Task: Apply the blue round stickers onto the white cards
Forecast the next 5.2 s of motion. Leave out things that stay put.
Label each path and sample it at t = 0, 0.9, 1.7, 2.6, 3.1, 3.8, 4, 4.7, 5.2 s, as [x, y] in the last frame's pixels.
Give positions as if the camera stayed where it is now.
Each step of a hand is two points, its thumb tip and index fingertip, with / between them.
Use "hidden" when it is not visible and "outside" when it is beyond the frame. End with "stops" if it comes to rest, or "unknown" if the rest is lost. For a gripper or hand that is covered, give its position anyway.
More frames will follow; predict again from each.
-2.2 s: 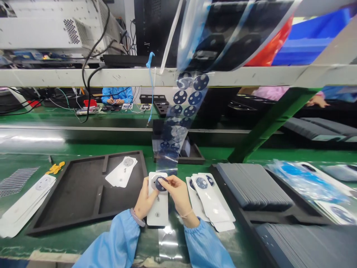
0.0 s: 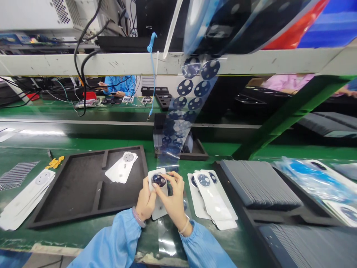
white phone-back card: [158, 194] [159, 200] [157, 197] [217, 197] stops
blue round sticker: [159, 180] [158, 182] [156, 179] [208, 181] stops
white phone-back card: [124, 167] [124, 167] [124, 167] [124, 167] [125, 167] [131, 184] [135, 185] [161, 204] [162, 201]
blue round sticker: hidden hidden hidden hidden [164, 205] [166, 210] [169, 217] [159, 183] [159, 185]
left hand: [155, 188]/[153, 176] [156, 183]/[155, 179] [154, 179]/[153, 177] [129, 172]/[121, 162] [128, 168]/[122, 163] [133, 170]/[131, 164] [136, 171]/[131, 165] [160, 192]/[155, 176] [162, 192]/[156, 175]
right hand: [157, 183]/[161, 176] [163, 180]/[163, 173] [155, 187]/[158, 173] [163, 207]/[160, 187] [165, 203]/[160, 195] [166, 209]/[164, 209] [169, 227]/[170, 216] [161, 179]/[164, 180] [160, 181]/[163, 186]

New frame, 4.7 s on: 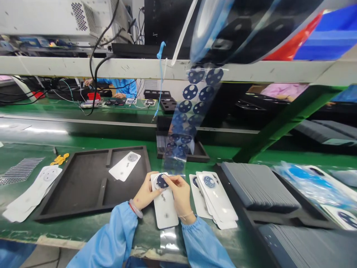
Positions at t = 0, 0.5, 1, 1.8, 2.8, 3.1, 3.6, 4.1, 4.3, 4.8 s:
white phone-back card: [164, 201] [165, 199] [165, 200] [165, 199] [165, 195] [165, 197] [163, 198] [167, 203] [168, 204] [160, 186]
blue round sticker: [162, 181] [162, 184] [162, 184] [161, 184] [163, 182] [162, 183] [160, 182] [164, 185] [165, 186] [156, 175]
left hand: [164, 189]/[158, 174] [165, 189]/[159, 173] [165, 190]/[161, 175] [165, 192]/[161, 175] [161, 182]/[160, 177] [162, 184]/[160, 179] [160, 181]/[156, 176] [162, 186]/[161, 178] [165, 189]/[163, 179] [154, 179]/[153, 171]
right hand: [164, 177]/[167, 179] [163, 179]/[165, 184] [163, 179]/[166, 184] [163, 179]/[165, 185] [161, 181]/[171, 173] [160, 180]/[162, 178] [164, 181]/[160, 176] [160, 183]/[162, 179] [162, 181]/[163, 180] [157, 199]/[162, 173]

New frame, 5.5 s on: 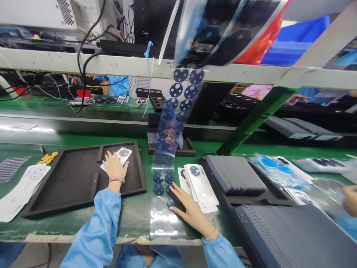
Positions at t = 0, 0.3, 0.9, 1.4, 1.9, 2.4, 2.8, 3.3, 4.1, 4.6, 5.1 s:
white phone-back card: [119, 159] [119, 160] [122, 160] [127, 179] [162, 169] [163, 175] [163, 176] [163, 177] [162, 178] stops
blue round sticker: [172, 203] [172, 203] [172, 209] [178, 220] [171, 161] [165, 168] stops
left hand: [126, 162]/[114, 154] [123, 163]/[116, 158] [126, 162]/[120, 160] [131, 175]/[125, 171] [164, 165]/[156, 159] [162, 173]/[160, 165] [164, 175]/[162, 167] [163, 176]/[162, 166] [164, 177]/[162, 166] [164, 177]/[163, 166] [162, 173]/[161, 168]
right hand: [173, 207]/[171, 187] [172, 205]/[168, 193] [176, 207]/[169, 206] [176, 225]/[178, 214] [171, 159]/[173, 154] [166, 165]/[169, 169] [165, 166]/[170, 171] [164, 167]/[168, 172] [164, 166]/[168, 172] [164, 167]/[169, 172] [163, 167]/[179, 153]

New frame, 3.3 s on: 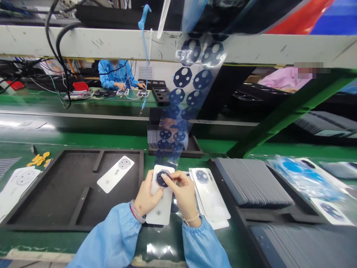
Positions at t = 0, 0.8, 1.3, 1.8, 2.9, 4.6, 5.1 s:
white phone-back card: [160, 196] [160, 197] [160, 197] [161, 197] [161, 200] hidden [214, 192]
blue round sticker: [163, 179] [163, 179] [164, 179] [164, 179] [162, 179] hidden [209, 176]
left hand: [163, 187]/[162, 174] [163, 188]/[162, 174] [164, 188]/[162, 174] [161, 182]/[161, 175] [158, 179]/[153, 171] [131, 164]/[127, 157] [127, 170]/[116, 161]
right hand: [164, 176]/[169, 181] [164, 175]/[169, 181] [164, 176]/[170, 180] [162, 176]/[182, 159] [159, 182]/[163, 166] unknown

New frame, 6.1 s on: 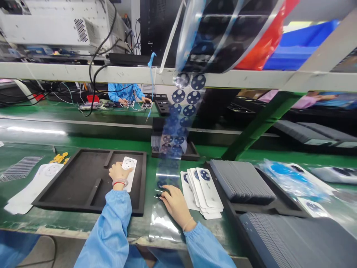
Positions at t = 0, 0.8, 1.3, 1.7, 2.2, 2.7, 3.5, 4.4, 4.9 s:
white phone-back card: [127, 174] [151, 179] [157, 181] stops
blue round sticker: [162, 194] [159, 170] [159, 172] [159, 172] [159, 172] [159, 172] [159, 175] [157, 172] [157, 172]
left hand: [133, 168]/[124, 164] [154, 169]/[147, 162] [158, 174]/[155, 167] [158, 175]/[156, 168] [158, 175]/[156, 168] [158, 174]/[156, 169] [162, 179]/[155, 173] [156, 170]/[152, 169] [157, 172]/[152, 169]
right hand: [163, 196]/[161, 198] [160, 169]/[161, 168] [159, 170]/[161, 173] [160, 171]/[163, 173] [161, 171]/[162, 173] [160, 171]/[161, 174] [159, 171]/[162, 167] [158, 176]/[161, 163] [158, 173]/[160, 162]

